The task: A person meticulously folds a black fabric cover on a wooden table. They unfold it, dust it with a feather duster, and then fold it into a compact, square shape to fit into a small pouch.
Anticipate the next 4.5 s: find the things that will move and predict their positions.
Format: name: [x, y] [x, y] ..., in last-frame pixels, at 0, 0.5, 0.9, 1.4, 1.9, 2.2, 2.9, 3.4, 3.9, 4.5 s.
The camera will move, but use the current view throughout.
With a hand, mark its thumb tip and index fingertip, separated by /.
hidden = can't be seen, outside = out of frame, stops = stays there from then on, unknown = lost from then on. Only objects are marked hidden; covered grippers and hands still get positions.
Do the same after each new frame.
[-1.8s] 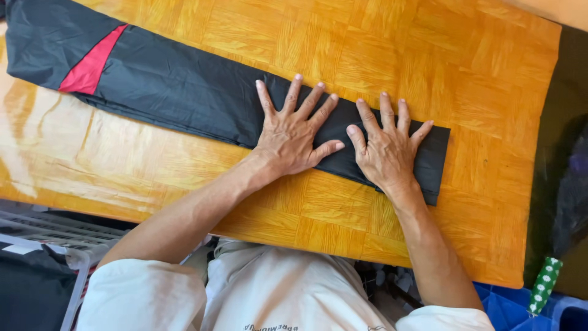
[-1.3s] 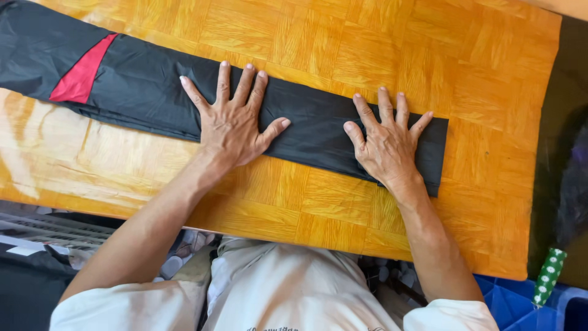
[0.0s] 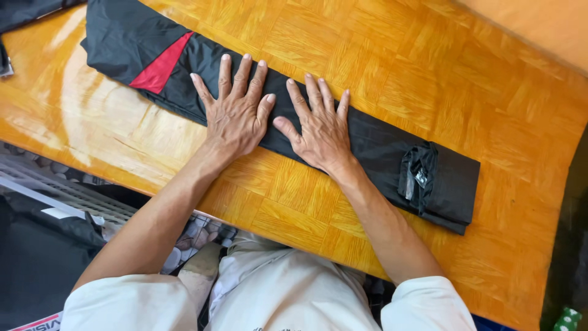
left hand: [272, 97]/[263, 62] [229, 72]/[192, 32] [225, 76]/[192, 35] [217, 63]/[191, 37] [193, 37]/[163, 17] [191, 36]/[132, 4] [212, 59]/outside [179, 45]/[150, 11] [205, 47]/[184, 21] [226, 67]/[205, 33]
right hand: [276, 122]/[289, 82] [268, 127]/[286, 80] [227, 96]/[223, 62] [219, 101]/[222, 60] [204, 111]/[219, 59] stops

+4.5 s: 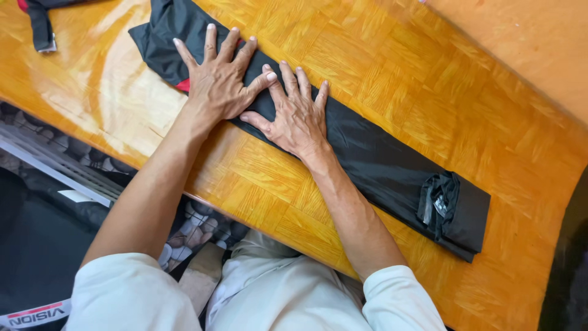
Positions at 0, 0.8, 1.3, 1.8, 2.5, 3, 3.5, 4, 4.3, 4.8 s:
black fabric cover with red panel: [308, 124] [308, 124] [308, 124] [308, 124] [308, 124] [334, 151] [327, 145] stops
black pouch with red zipper: hidden outside outside outside [403, 76] [507, 167] [497, 152] [494, 146] [491, 146] [487, 144]
left hand: [273, 74]/[255, 38] outside outside outside [420, 100]/[418, 96] [502, 177]/[501, 174] [448, 161]/[454, 159] [440, 156]/[451, 153] [437, 153]/[449, 151] [432, 153]/[444, 150]
right hand: [242, 117]/[266, 67] [244, 116]/[266, 67] [243, 116]/[267, 67] [244, 114]/[269, 66] [385, 197]/[405, 167] [455, 224]/[481, 217] [433, 220]/[470, 200] [426, 214]/[465, 194] stops

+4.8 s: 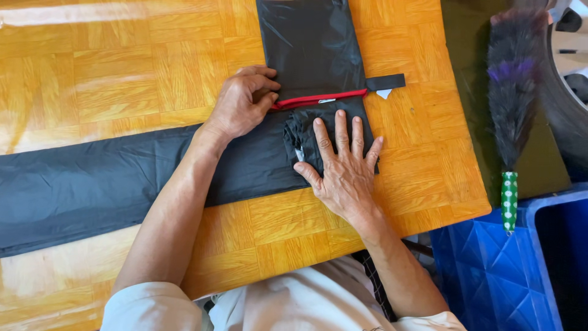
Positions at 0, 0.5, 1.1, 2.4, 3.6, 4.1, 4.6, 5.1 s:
left hand: [274, 97]/[280, 87] [272, 97]/[278, 87] [277, 88]/[285, 82] [302, 140]/[304, 129] [312, 145]/[321, 132] [306, 149]/[319, 130] [314, 157]/[320, 135] [306, 162]/[321, 134]
right hand: [297, 165]/[317, 120] [297, 165]/[317, 120] [296, 165]/[318, 120] [315, 147]/[332, 112] [313, 146]/[323, 104] [315, 151]/[330, 104] [322, 152]/[331, 104] [321, 151]/[333, 103]

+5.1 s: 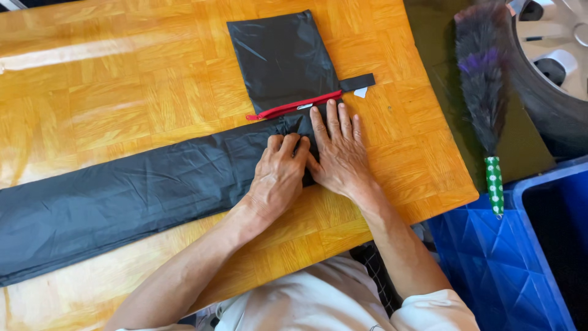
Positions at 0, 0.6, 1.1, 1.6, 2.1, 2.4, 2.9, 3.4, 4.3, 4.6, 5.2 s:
black fabric cover with red panel: [165, 186] [164, 185] [158, 192] [149, 195] [98, 216] [101, 213] [98, 212] [115, 209] [164, 195] [169, 185] [179, 180]
left hand: [294, 168]/[305, 140] [296, 169]/[306, 139] [284, 150]/[303, 137] [286, 156]/[286, 141] [231, 121]/[247, 138] [234, 156]/[219, 136] [231, 148]/[221, 137] [233, 156]/[225, 137] [284, 156]/[280, 140] [293, 145]/[287, 130] [264, 125]/[267, 106]
right hand: [306, 156]/[312, 110] [308, 158]/[316, 108] [339, 138]/[350, 123] [307, 152]/[324, 133] [272, 203]/[255, 156] [231, 217]/[234, 167] [232, 169]/[247, 130] [251, 176]/[258, 138] [291, 162]/[306, 124] [299, 154]/[316, 116] [292, 158]/[302, 119]

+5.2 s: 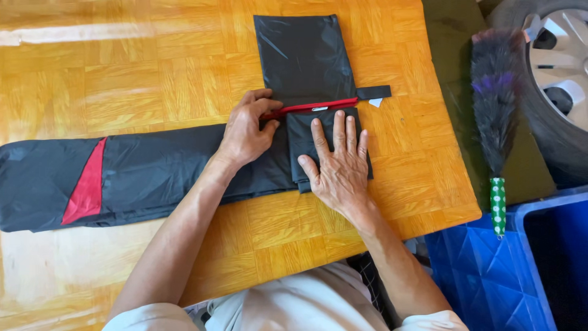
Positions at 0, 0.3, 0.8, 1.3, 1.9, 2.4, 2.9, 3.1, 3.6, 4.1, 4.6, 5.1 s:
black fabric cover with red panel: [184, 170] [184, 170] [184, 170] [184, 170] [184, 170] [184, 170] [184, 170] [184, 170] [183, 170] [182, 160] [186, 187] [187, 187]
left hand: [276, 123]/[281, 105] [276, 125]/[281, 102] [292, 134]/[286, 102] [290, 135]/[279, 103] [287, 135]/[278, 102] [287, 136]/[278, 100] [294, 151]/[291, 136] [296, 153]/[294, 134] [296, 155]/[293, 134] [296, 157]/[293, 133] [297, 172]/[294, 145] [297, 176]/[294, 143]
right hand: [301, 159]/[315, 121] [299, 160]/[312, 122] [300, 161]/[311, 124] [298, 162]/[307, 126] [295, 163]/[304, 127] [294, 163]/[303, 127] [293, 164]/[303, 126] [293, 164]/[306, 125] [306, 147]/[327, 118] [306, 145]/[328, 118] [309, 154]/[327, 123] [298, 159]/[319, 120]

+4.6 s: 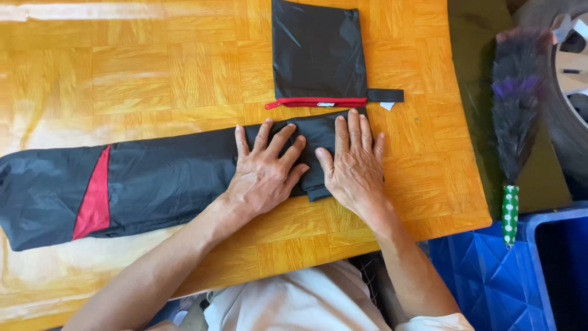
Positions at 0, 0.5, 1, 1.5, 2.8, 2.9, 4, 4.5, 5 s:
left hand: [305, 168]/[304, 140] [305, 172]/[303, 138] [307, 174]/[307, 135] [310, 177]/[307, 134] [312, 176]/[303, 128] [313, 177]/[303, 129] [315, 187]/[300, 127] [310, 175]/[301, 127] [302, 195]/[293, 145]
right hand: [318, 150]/[339, 120] [307, 154]/[331, 116] [308, 153]/[321, 114] [298, 123]/[296, 105] [307, 146]/[328, 108] [307, 146]/[327, 108] [303, 152]/[339, 109] [301, 153]/[339, 108] [298, 162]/[333, 106]

